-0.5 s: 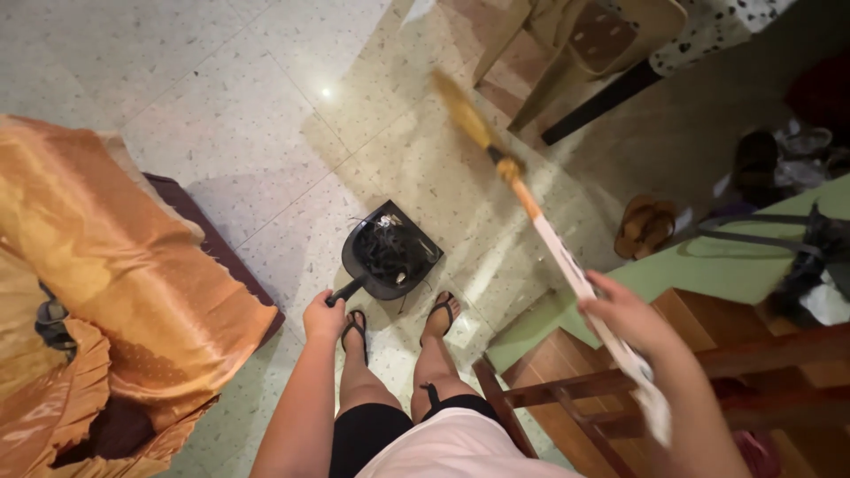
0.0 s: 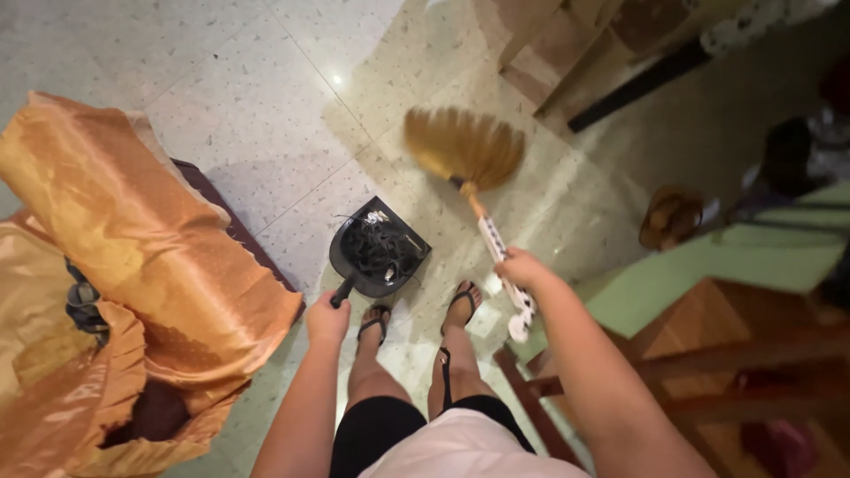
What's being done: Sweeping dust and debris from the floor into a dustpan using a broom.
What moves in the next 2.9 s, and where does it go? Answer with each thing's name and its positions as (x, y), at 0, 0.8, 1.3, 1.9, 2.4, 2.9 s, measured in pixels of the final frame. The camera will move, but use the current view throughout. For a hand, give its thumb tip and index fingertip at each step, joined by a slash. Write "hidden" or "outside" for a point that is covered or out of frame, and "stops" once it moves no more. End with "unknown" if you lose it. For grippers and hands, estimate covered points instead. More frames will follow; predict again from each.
black dustpan: (379, 250) (382, 278) (388, 274) (362, 269) (358, 272) (352, 287)
straw broom with white handle: (477, 207) (520, 334) (469, 347) (453, 340) (464, 345) (481, 297)
left hand: (346, 300)/(336, 292) (326, 301)/(326, 286) (323, 297)/(323, 282) (299, 294)/(298, 283) (293, 297)/(292, 286) (293, 322)/(293, 313)
right hand: (500, 269)/(498, 262) (500, 385)/(498, 381) outside/(493, 458) (440, 417)/(440, 408) outside/(490, 457) (464, 363)/(468, 357)

